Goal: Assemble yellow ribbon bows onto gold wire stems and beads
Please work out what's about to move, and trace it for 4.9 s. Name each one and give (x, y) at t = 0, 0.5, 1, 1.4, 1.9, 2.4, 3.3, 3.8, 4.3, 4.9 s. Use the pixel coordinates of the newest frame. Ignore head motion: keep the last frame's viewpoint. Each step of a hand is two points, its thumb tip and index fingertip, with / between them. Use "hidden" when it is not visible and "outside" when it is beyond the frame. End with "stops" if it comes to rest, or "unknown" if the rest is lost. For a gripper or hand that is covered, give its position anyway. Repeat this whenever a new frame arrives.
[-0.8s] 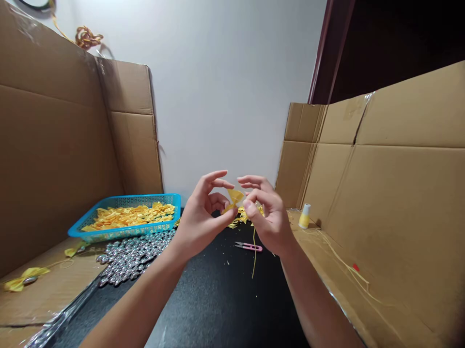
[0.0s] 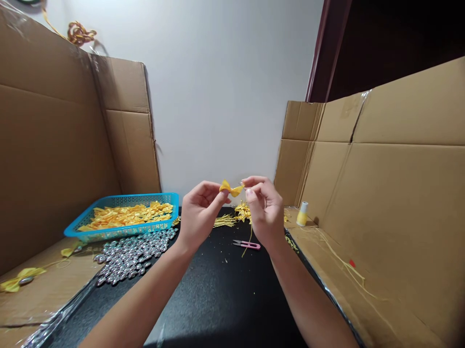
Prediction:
yellow ribbon bow: (231, 189) (230, 191) (231, 190) (231, 194) (231, 195) (230, 189) (230, 199) (232, 196) (229, 191) (232, 200)
needle with gold thread: (250, 237) (246, 245) (244, 253) (240, 257) (238, 246) (239, 235) (234, 232) (233, 224) (226, 220) (230, 224)
left hand: (230, 192)/(226, 194) (229, 193)/(222, 194) (226, 196)/(223, 194) (223, 199)/(226, 197) (225, 203)/(232, 202) (224, 193)/(225, 188) (229, 203)/(233, 192) (231, 198)/(233, 191) (232, 198)/(233, 190) (234, 201)/(235, 197)
right hand: (248, 192)/(246, 204) (242, 199)/(244, 213) (242, 201)/(242, 213) (240, 201)/(238, 213) (237, 195)/(232, 205) (234, 194)/(229, 200) (235, 202)/(230, 209) (233, 194)/(230, 198) stops

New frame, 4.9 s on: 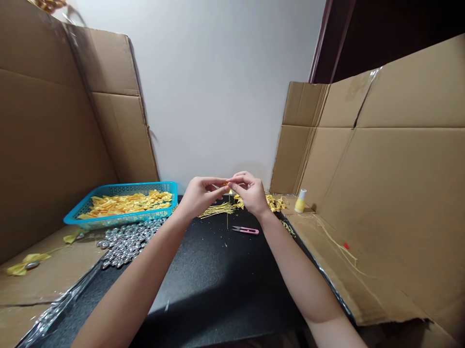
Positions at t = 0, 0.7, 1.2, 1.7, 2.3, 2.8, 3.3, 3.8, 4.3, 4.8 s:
yellow ribbon bow: (230, 188) (239, 211) (233, 209) (255, 230) (249, 226) (235, 220) (239, 216) (241, 234) (236, 241) (218, 230)
needle with gold thread: (227, 211) (248, 192) (240, 190) (250, 210) (246, 208) (239, 202) (243, 196) (240, 210) (236, 213) (220, 210)
silver bead: hidden hidden hidden hidden hidden hidden (227, 174) (225, 174) (229, 177) (222, 185)
left hand: (231, 188)/(232, 185) (240, 217)/(242, 214) (235, 215)/(235, 211) (169, 234)/(167, 228) (166, 248)/(159, 241) (171, 252)/(171, 243) (226, 176)/(224, 169) (227, 179)/(217, 171) (228, 181)/(219, 170) (223, 182)/(222, 183)
right hand: (227, 183)/(227, 183) (255, 164)/(255, 166) (248, 173)/(248, 173) (240, 179)/(240, 180) (240, 180)/(241, 182) (239, 181)/(241, 183) (239, 178)/(238, 181) (234, 182)/(234, 186) (233, 181)/(232, 185) (220, 189)/(222, 192)

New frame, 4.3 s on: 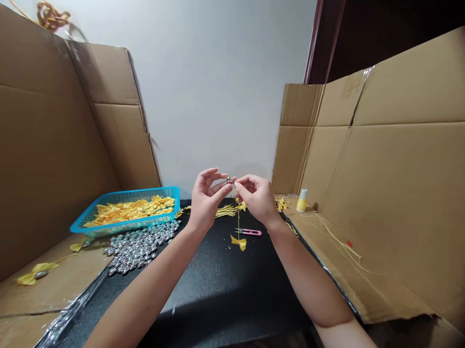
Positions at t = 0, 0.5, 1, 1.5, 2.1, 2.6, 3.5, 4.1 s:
yellow ribbon bow: (239, 243) (222, 232) (228, 245) (231, 231) (245, 228) (242, 216) (246, 205) (241, 197)
needle with gold thread: (238, 215) (222, 213) (228, 216) (232, 205) (244, 197) (253, 191) (271, 187) (262, 188)
silver bead: (230, 180) (223, 189) hidden hidden hidden hidden hidden (234, 197)
left hand: (229, 184)/(220, 173) (225, 185)/(224, 186) (228, 187)/(227, 189) (233, 211)/(234, 219) (250, 231)/(252, 232) (246, 225)/(250, 217) (249, 211)/(251, 204) (241, 199)/(239, 198)
right hand: (234, 184)/(233, 188) (222, 192)/(223, 195) (222, 192)/(223, 192) (231, 183)/(233, 186) (242, 175)/(243, 179) (259, 166)/(258, 170) (282, 156)/(280, 161) (274, 160)/(273, 164)

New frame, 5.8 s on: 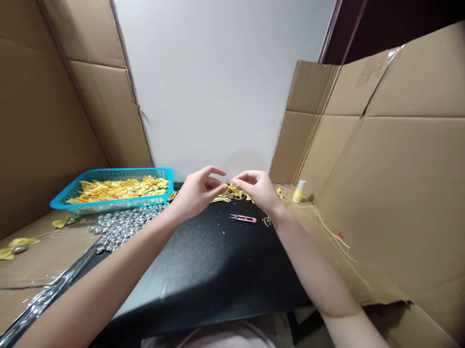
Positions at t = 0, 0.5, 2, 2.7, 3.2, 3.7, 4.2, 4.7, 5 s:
yellow ribbon bow: (232, 187) (224, 255) (222, 257) (222, 262) (222, 260) (225, 240) (226, 237) stops
needle with gold thread: (231, 183) hidden hidden hidden (226, 273) (226, 249) hidden hidden hidden
silver bead: (230, 195) (221, 259) (223, 248) (222, 268) (224, 284) (224, 257) (231, 251) stops
left hand: (230, 188)/(227, 180) (221, 254)/(220, 253) (223, 253)/(216, 255) (222, 255)/(213, 261) (224, 254)/(213, 259) (224, 242)/(218, 238) (227, 240)/(223, 244) stops
right hand: (232, 184)/(232, 186) (226, 250)/(226, 251) (229, 260)/(228, 266) (229, 265)/(233, 268) (230, 264)/(234, 267) (231, 246)/(232, 250) (234, 240)/(234, 247) stops

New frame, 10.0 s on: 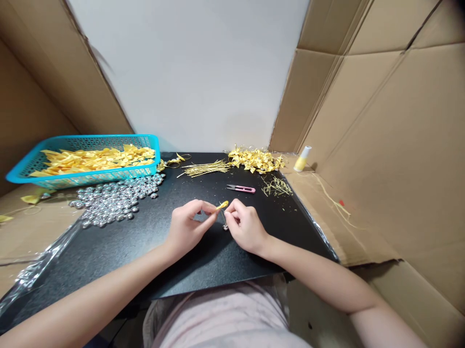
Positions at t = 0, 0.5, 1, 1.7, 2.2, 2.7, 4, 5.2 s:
yellow ribbon bow: (222, 205) (222, 206) (222, 206) (220, 216) (228, 215) (222, 207) stops
needle with gold thread: (224, 217) (223, 216) (222, 216) (219, 206) (225, 186) (222, 187) (224, 187) (227, 186)
silver bead: (225, 227) (225, 227) (223, 226) (224, 230) (224, 218) (216, 206) hidden hidden
left hand: (216, 213)/(215, 215) (217, 214)/(215, 220) (214, 214)/(212, 216) (220, 217)/(219, 222) (220, 219)/(218, 223) (217, 203)/(215, 205) (218, 211)/(215, 210) (221, 213)/(218, 210)
right hand: (227, 215)/(229, 219) (226, 214)/(228, 220) (226, 217)/(226, 203) (219, 215)/(220, 215) (221, 153)/(226, 153) (216, 147)/(222, 149) (229, 157)/(231, 151) (231, 155)/(233, 152)

